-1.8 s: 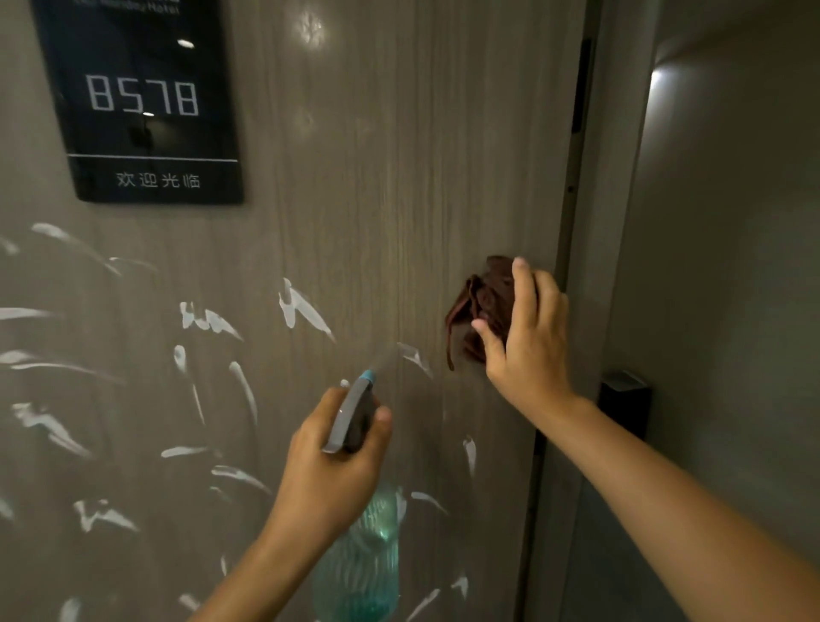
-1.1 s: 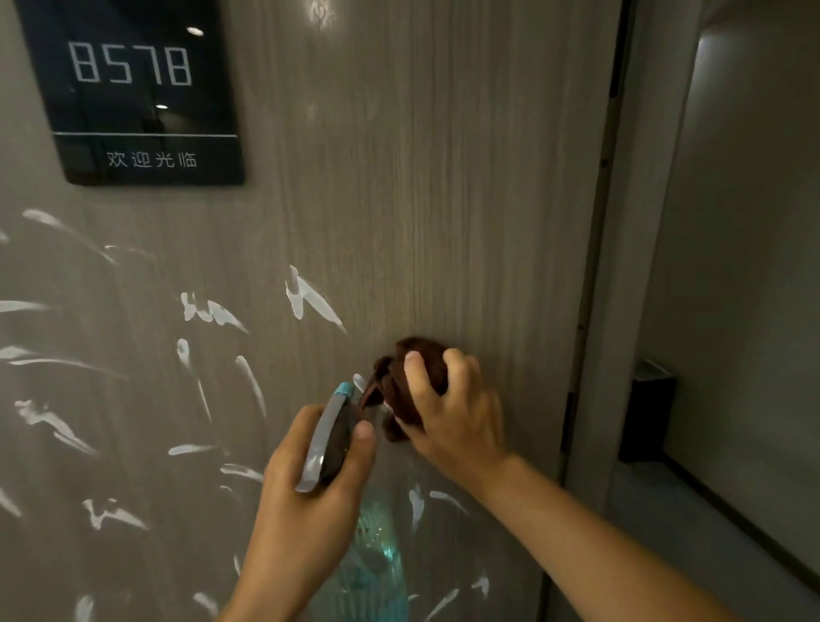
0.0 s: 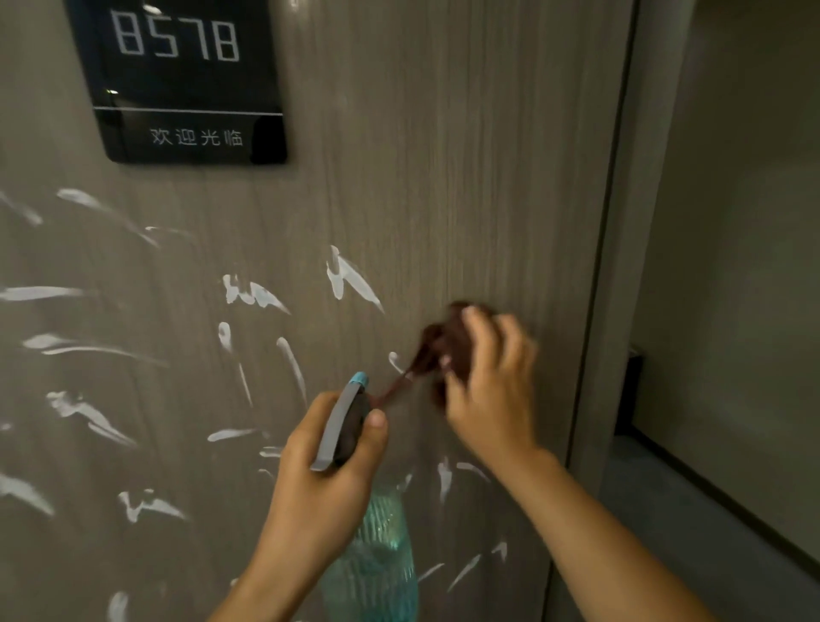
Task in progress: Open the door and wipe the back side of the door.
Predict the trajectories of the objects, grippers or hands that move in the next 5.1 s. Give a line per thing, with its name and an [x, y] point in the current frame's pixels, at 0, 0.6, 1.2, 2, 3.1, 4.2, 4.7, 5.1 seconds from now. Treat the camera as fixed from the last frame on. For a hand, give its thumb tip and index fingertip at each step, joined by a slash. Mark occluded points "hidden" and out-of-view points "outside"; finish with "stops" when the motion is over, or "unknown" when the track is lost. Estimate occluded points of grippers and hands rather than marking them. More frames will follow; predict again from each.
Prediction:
teal spray bottle with grey trigger head: [365, 513] [346, 524] [299, 524] [293, 505] [232, 469] [258, 484] [235, 503] [222, 525]
dark brown cleaning cloth: [452, 349] [438, 342] [401, 354] [435, 271] [384, 197] [384, 267] [386, 252] [344, 374]
left hand: [381, 416]/[378, 425] [359, 421]/[352, 440] [318, 416]/[317, 424] [315, 398]/[308, 416] [249, 364]/[256, 376] [270, 373]/[274, 384] [250, 389]/[252, 398] [240, 400]/[241, 409]
right hand: [449, 364]/[475, 308] [434, 354]/[468, 304] [397, 363]/[428, 314] [435, 262]/[467, 224] [379, 176]/[406, 141] [375, 254]/[401, 222] [380, 231]/[401, 190] [343, 386]/[353, 322]

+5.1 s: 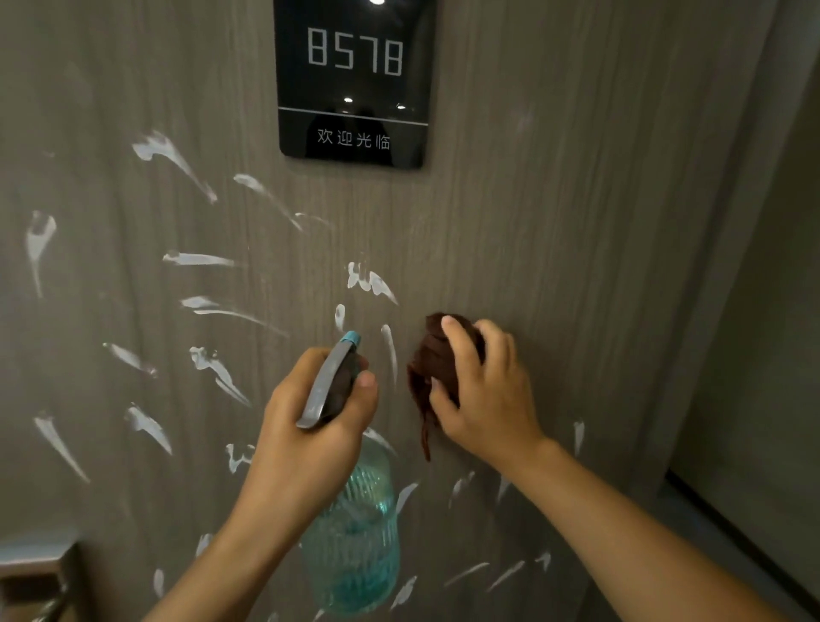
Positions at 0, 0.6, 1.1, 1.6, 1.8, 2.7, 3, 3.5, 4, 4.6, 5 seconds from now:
teal spray bottle with grey trigger head: [350, 481] [338, 456] [266, 450] [263, 446] [266, 440] [241, 434] [245, 438] [277, 452] [335, 471] [345, 446] [358, 448]
dark brown cleaning cloth: [438, 365] [450, 272] [360, 368] [353, 353] [379, 254] [365, 285] [401, 268] [407, 327] [427, 321] [399, 348] [424, 360]
left hand: [368, 374]/[367, 383] [353, 352]/[339, 380] [290, 349]/[280, 371] [294, 343]/[289, 359] [293, 337]/[290, 352] [268, 331]/[266, 347] [275, 333]/[273, 352] [309, 343]/[307, 359] [369, 376]/[371, 384] [354, 343]/[362, 350] [403, 351]/[397, 337]
right hand: [435, 376]/[453, 319] [446, 259]/[477, 212] [348, 374]/[360, 340] [341, 351]/[353, 312] [372, 235]/[393, 205] [355, 267]/[373, 238] [394, 244]/[414, 217] [411, 284]/[427, 263] [447, 279]/[466, 273] [426, 343]/[409, 324] [443, 366]/[445, 358]

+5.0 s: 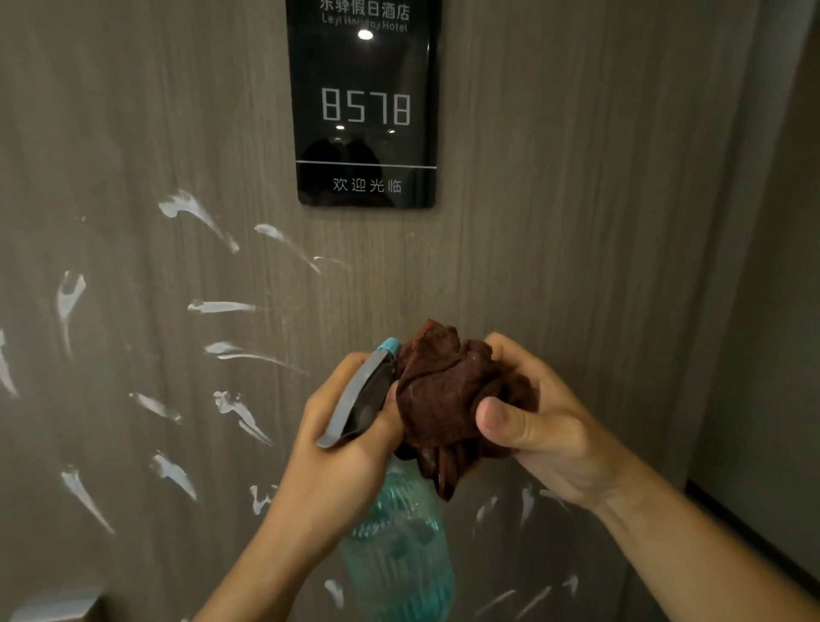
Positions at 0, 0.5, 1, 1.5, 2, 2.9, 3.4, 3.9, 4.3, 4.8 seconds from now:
teal spray bottle with grey trigger head: [391, 487] [369, 480] [353, 463] [340, 463] [313, 506] [287, 523] [236, 514] [245, 442] [196, 447] [110, 435]
dark brown cleaning cloth: [451, 398] [530, 249] [494, 231] [410, 257] [457, 286] [378, 379] [382, 395] [405, 256] [388, 257] [276, 236]
left hand: [429, 388]/[420, 373] [379, 377]/[390, 374] [363, 364]/[376, 370] [350, 358]/[360, 363] [325, 388]/[330, 401] [296, 402]/[304, 412] [253, 388]/[258, 404] [269, 324]/[250, 360] [219, 316]/[204, 347] [127, 313]/[127, 341]
right hand: [477, 409]/[471, 394] [502, 270]/[556, 202] [474, 230]/[492, 212] [384, 267]/[417, 244] [434, 286]/[458, 267] [356, 387]/[373, 366] [360, 414]/[373, 394] [372, 260]/[414, 229] [365, 257]/[401, 234] [249, 244]/[270, 223]

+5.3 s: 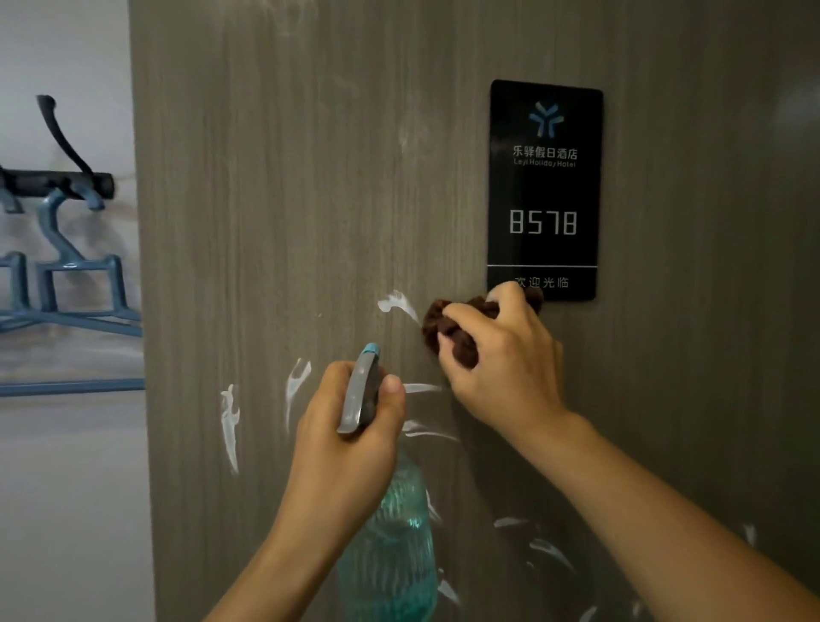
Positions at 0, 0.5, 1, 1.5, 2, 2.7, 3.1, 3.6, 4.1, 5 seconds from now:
teal spray bottle with grey trigger head: [383, 487] [383, 475] [389, 470] [322, 456] [296, 475] [264, 489] [207, 491] [207, 549] [188, 559] [153, 577]
dark brown cleaning cloth: [461, 327] [473, 326] [486, 345] [425, 265] [415, 278] [350, 340] [329, 304] [347, 282] [316, 345] [323, 340]
left hand: [391, 373]/[388, 398] [398, 358]/[386, 390] [396, 369]/[394, 396] [343, 356]/[338, 380] [325, 369]/[323, 394] [290, 377]/[290, 397] [239, 382]/[241, 404] [254, 434]/[241, 462] [230, 443]/[222, 467] [200, 450]/[196, 476]
right hand: [444, 342]/[453, 322] [455, 337]/[466, 317] [468, 361]/[485, 329] [405, 279]/[417, 251] [397, 284]/[406, 266] [329, 358]/[336, 331] [307, 321]/[316, 294] [329, 282]/[344, 258] [295, 358]/[312, 333] [303, 350]/[322, 332]

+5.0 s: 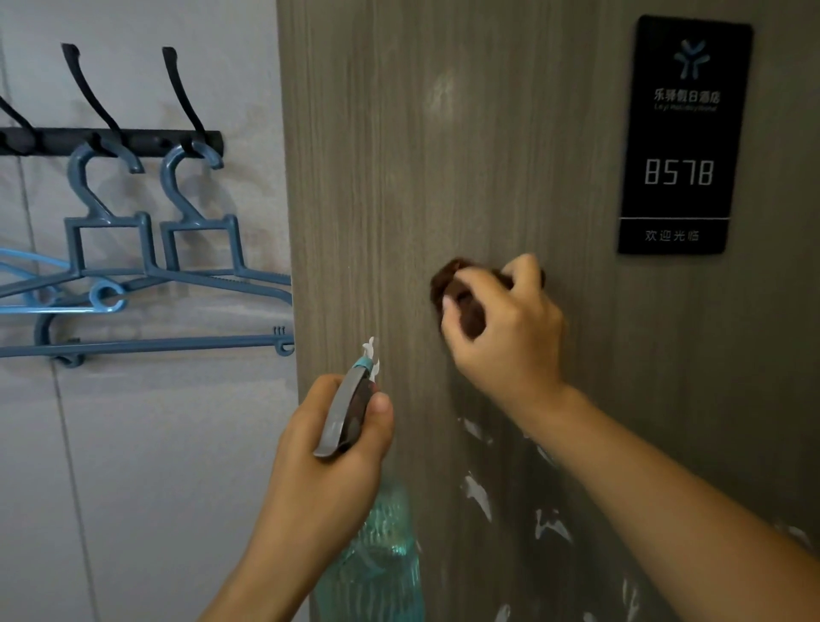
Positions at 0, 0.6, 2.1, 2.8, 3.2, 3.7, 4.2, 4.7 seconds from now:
teal spray bottle with grey trigger head: [365, 503] [364, 497] [479, 526] [536, 496] [536, 492] [521, 468] [481, 470] [503, 483]
dark brown cleaning cloth: [464, 294] [439, 336] [616, 437] [597, 434] [603, 440] [573, 416] [607, 453] [631, 474]
left hand: [383, 393]/[380, 417] [386, 395]/[384, 413] [512, 409]/[506, 403] [536, 393]/[530, 383] [548, 387]/[537, 378] [541, 394]/[527, 357] [510, 407]/[511, 380] [534, 414]/[533, 378]
right hand: [446, 303]/[461, 286] [421, 353]/[433, 315] [561, 326]/[568, 325] [577, 382]/[552, 341] [574, 367]/[566, 318] [563, 417]/[527, 324] [592, 401]/[593, 418] [633, 402]/[593, 412]

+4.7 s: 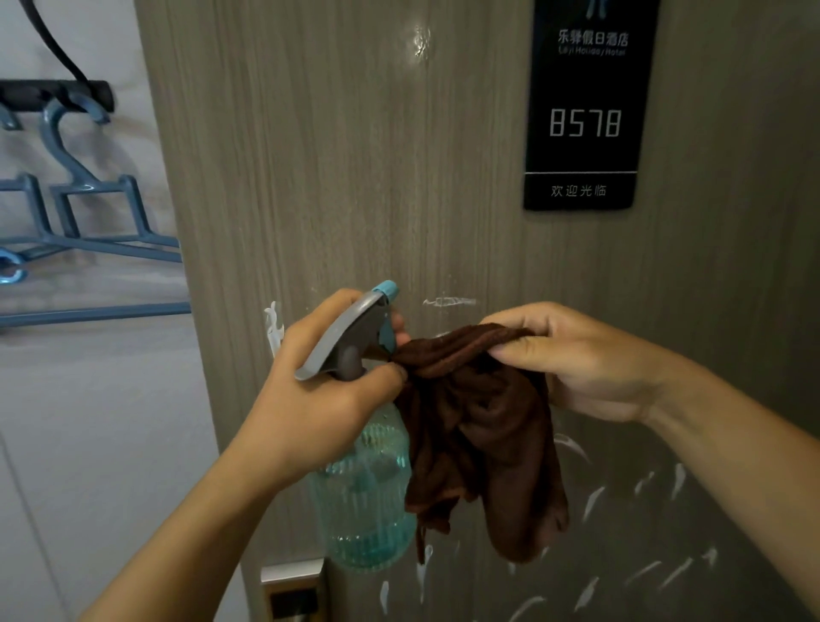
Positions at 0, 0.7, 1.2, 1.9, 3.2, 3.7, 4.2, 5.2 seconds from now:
teal spray bottle with grey trigger head: [361, 436] [351, 461] [402, 500] [398, 481] [382, 457] [354, 460] [402, 446] [338, 459]
dark brown cleaning cloth: [480, 423] [474, 413] [455, 347] [438, 336] [434, 336] [508, 257] [499, 260] [440, 269]
left hand: [398, 370]/[401, 336] [394, 372]/[391, 336] [440, 438]/[445, 392] [418, 400]/[415, 340] [404, 399]/[408, 358] [397, 366]/[384, 376] [434, 355]/[414, 364] [367, 365]/[356, 359]
right hand: [486, 356]/[455, 367] [458, 371]/[464, 353] [454, 272]/[485, 294] [431, 370]/[419, 282] [435, 316]/[430, 295] [498, 272]/[517, 227] [490, 272]/[503, 232] [430, 290]/[443, 247]

